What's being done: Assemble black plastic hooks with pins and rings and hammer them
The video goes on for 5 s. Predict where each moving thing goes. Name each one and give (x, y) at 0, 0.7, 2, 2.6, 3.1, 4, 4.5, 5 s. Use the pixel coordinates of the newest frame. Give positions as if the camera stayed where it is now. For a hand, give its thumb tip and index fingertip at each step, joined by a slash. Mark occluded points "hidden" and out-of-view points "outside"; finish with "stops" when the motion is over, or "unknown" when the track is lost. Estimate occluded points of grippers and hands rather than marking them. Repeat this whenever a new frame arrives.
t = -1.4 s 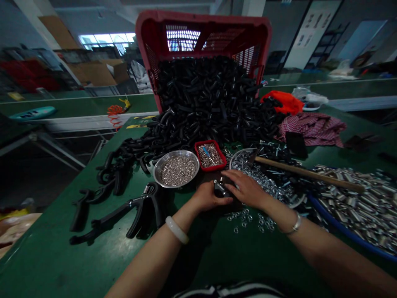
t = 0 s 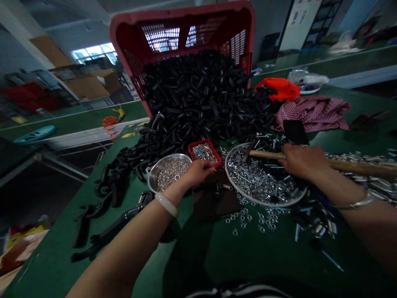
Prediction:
wooden-handled hammer: (310, 161) (298, 182) (299, 177) (289, 179) stops
black plastic hook with metal fitting: (210, 190) (210, 190) (213, 189) (213, 194) (212, 192) (210, 196) (232, 169) (222, 176)
black plastic hook: hidden hidden hidden hidden (162, 151) (188, 163) (207, 166) (213, 180)
left hand: (214, 168)/(214, 170) (221, 181)/(218, 180) (222, 194)/(209, 182) (182, 158)/(180, 159) (169, 154)/(165, 149) (187, 167)/(197, 154) (214, 168)/(214, 160) (224, 183)/(215, 178)
right hand: (279, 159)/(284, 154) (278, 175)/(279, 165) (284, 174)/(279, 165) (214, 171)/(217, 178) (210, 177)/(214, 184) (211, 170)/(209, 173) (231, 150)/(225, 159) (231, 157)/(231, 162)

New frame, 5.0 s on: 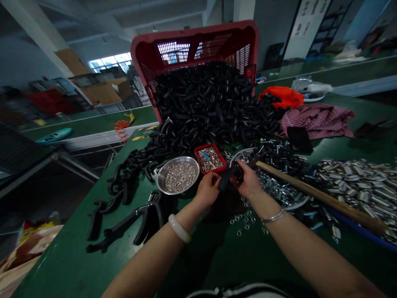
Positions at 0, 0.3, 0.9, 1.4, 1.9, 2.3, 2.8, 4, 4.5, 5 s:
black plastic hook with metal fitting: (228, 177) (234, 189) (230, 191) (223, 191) (221, 193) (217, 193) (210, 202) stops
black plastic hook: (218, 181) (222, 181) (221, 183) (217, 183) (217, 182) (212, 182) (206, 186) stops
left hand: (229, 184)/(221, 180) (231, 190)/(221, 185) (218, 168)/(225, 177) (216, 168)/(223, 180) (218, 173)/(221, 183) (236, 200)/(213, 173) (230, 208)/(222, 177) (188, 196)/(187, 194) (214, 178)/(215, 179) (217, 186)/(217, 182)
right hand: (236, 159)/(236, 164) (236, 166)/(237, 170) (228, 175)/(233, 180) (222, 179)/(225, 182) (220, 184)/(221, 186) (219, 178)/(215, 183) (214, 162)/(213, 161) (215, 169)/(217, 167) (216, 181)/(217, 182) (235, 181)/(230, 179)

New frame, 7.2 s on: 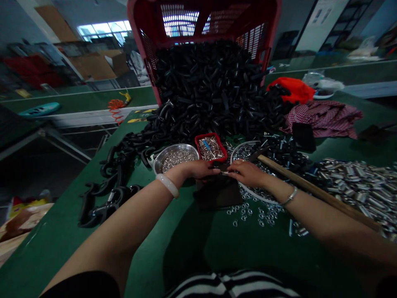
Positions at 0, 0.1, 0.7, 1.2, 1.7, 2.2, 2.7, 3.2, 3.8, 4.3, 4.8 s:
black plastic hook with metal fitting: (217, 184) (216, 184) (211, 192) (210, 195) stops
black plastic hook: (210, 174) (209, 175) (205, 175) (201, 182) stops
left hand: (221, 172)/(215, 180) (219, 173)/(213, 182) (208, 182)/(207, 174) (185, 171)/(183, 169) (184, 168)/(183, 167) (188, 168)/(187, 168) (188, 168)/(187, 168) (185, 164)/(185, 164) (197, 168)/(196, 167) (206, 176)/(205, 177) (208, 170)/(208, 174)
right hand: (229, 174)/(227, 172) (227, 174)/(225, 174) (212, 148)/(214, 148) (189, 163)/(189, 160) (187, 159)/(187, 159) (230, 172)/(229, 174) (229, 176)/(227, 176) (229, 176)/(226, 177) (230, 177)/(228, 177) (232, 180)/(229, 180) (211, 171)/(207, 170)

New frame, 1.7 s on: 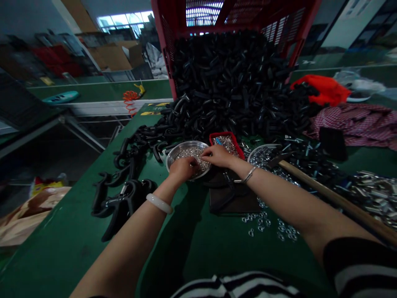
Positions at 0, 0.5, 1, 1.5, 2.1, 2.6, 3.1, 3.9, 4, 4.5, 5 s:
left hand: (197, 167)/(196, 165) (201, 167)/(199, 167) (201, 168)/(200, 167) (199, 163)/(198, 163) (212, 169)/(211, 167) (222, 178)/(220, 179) (227, 173)/(225, 177) (198, 163)/(198, 163) (197, 163)/(197, 163) (217, 177)/(219, 172) (223, 180)/(224, 178)
right hand: (202, 158)/(201, 158) (248, 177)/(246, 178) (246, 180)/(243, 180) (246, 180)/(243, 182) (247, 182)/(244, 181) (250, 186)/(246, 184) (231, 175)/(226, 173) (235, 187)/(232, 187) (234, 186)/(232, 186) (240, 191)/(232, 187) (235, 187)/(231, 186)

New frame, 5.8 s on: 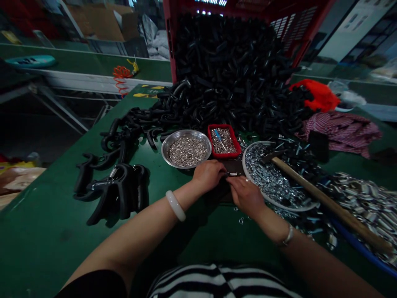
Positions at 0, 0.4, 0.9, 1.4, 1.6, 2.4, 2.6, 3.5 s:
left hand: (224, 173)/(224, 172) (225, 174)/(227, 174) (226, 177)/(227, 177) (225, 176)/(225, 176) (225, 178)/(226, 177) (226, 176)/(227, 175) (228, 175)/(230, 175) (226, 179)/(238, 168)
right hand: (233, 186)/(225, 180) (236, 192)/(228, 180) (237, 192)/(229, 181) (237, 193)/(229, 182) (237, 192)/(229, 182) (237, 192)/(229, 183) (238, 193)/(230, 183) (245, 191)/(238, 179)

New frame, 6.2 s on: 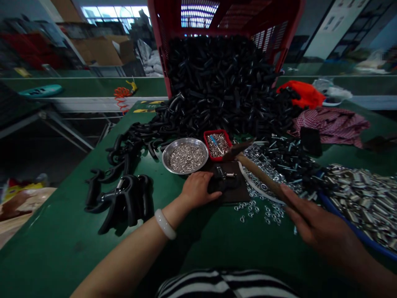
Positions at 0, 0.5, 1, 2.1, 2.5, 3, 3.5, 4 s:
wooden-handled hammer: (287, 199) (302, 186) (313, 173) stops
black plastic hook with metal fitting: (216, 186) (180, 192) (134, 204) (149, 197) stops
black plastic hook: (212, 175) (168, 184) (129, 187) hidden hidden hidden hidden hidden
small metal sleeve: hidden hidden hidden (302, 224) (304, 191) (299, 187) (273, 174) (260, 172)
small metal eye bolt: hidden hidden hidden hidden hidden (272, 180) (259, 178) (248, 175)
left hand: (219, 194)/(212, 176) (175, 207)/(165, 183) (153, 189)/(141, 179) (263, 201)/(263, 197) (274, 191)/(274, 187) (274, 183)/(274, 182) (257, 178)/(258, 175) (248, 176)/(250, 174)
right hand: (287, 213)/(278, 190) (302, 186)/(297, 172) (281, 168)/(275, 167) (301, 224)/(292, 219) (303, 191)/(299, 187) (299, 187)/(296, 184) (274, 174)/(273, 170) (261, 175)/(262, 168)

